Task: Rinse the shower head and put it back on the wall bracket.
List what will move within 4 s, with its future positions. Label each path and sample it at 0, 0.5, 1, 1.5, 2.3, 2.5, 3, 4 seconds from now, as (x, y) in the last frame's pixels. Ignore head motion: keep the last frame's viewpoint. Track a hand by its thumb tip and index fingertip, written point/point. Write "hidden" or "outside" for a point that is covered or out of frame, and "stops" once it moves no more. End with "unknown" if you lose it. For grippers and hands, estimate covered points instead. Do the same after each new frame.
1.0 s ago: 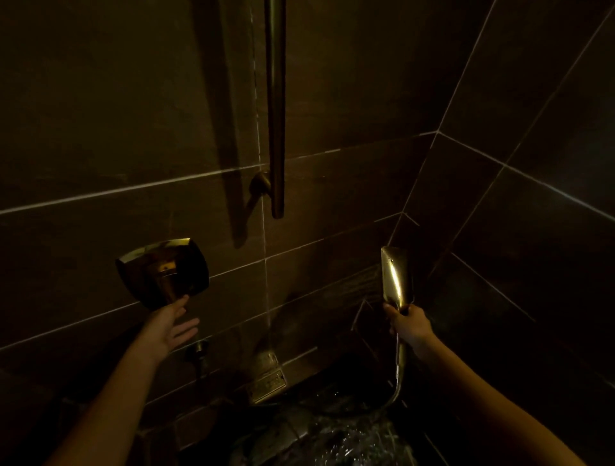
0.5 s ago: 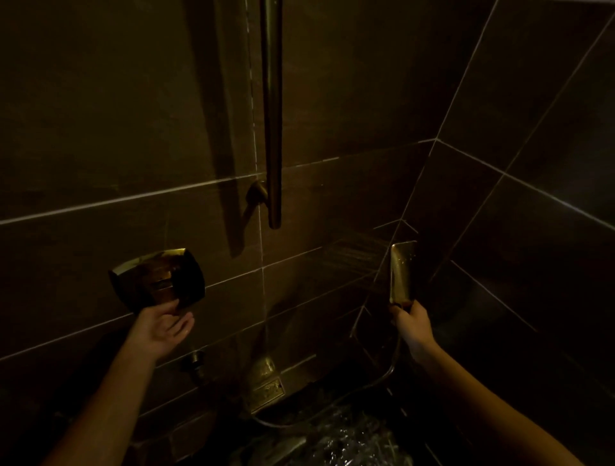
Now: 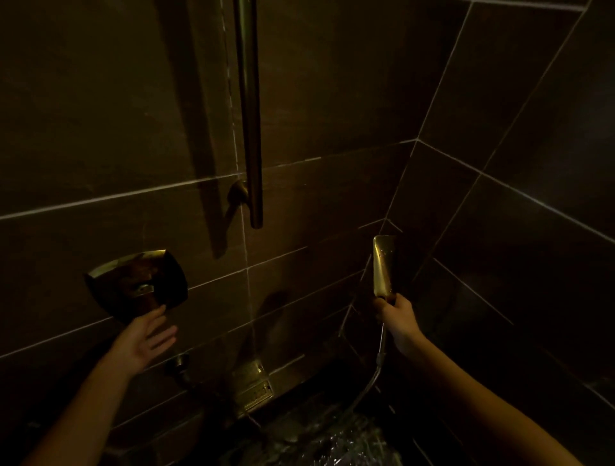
chrome handheld shower head: (384, 276) (370, 249) (375, 212) (389, 192) (406, 80) outside outside outside
left hand: (163, 311)/(165, 308) (271, 316)/(277, 306) (374, 290)/(370, 274) (394, 277)/(392, 269) (369, 178)/(357, 149) (341, 51)/outside outside outside
right hand: (373, 302)/(377, 297) (362, 275)/(356, 266) (368, 239)/(353, 222) (391, 226)/(380, 223) (388, 129)/(383, 123) (398, 56)/(389, 55) outside outside

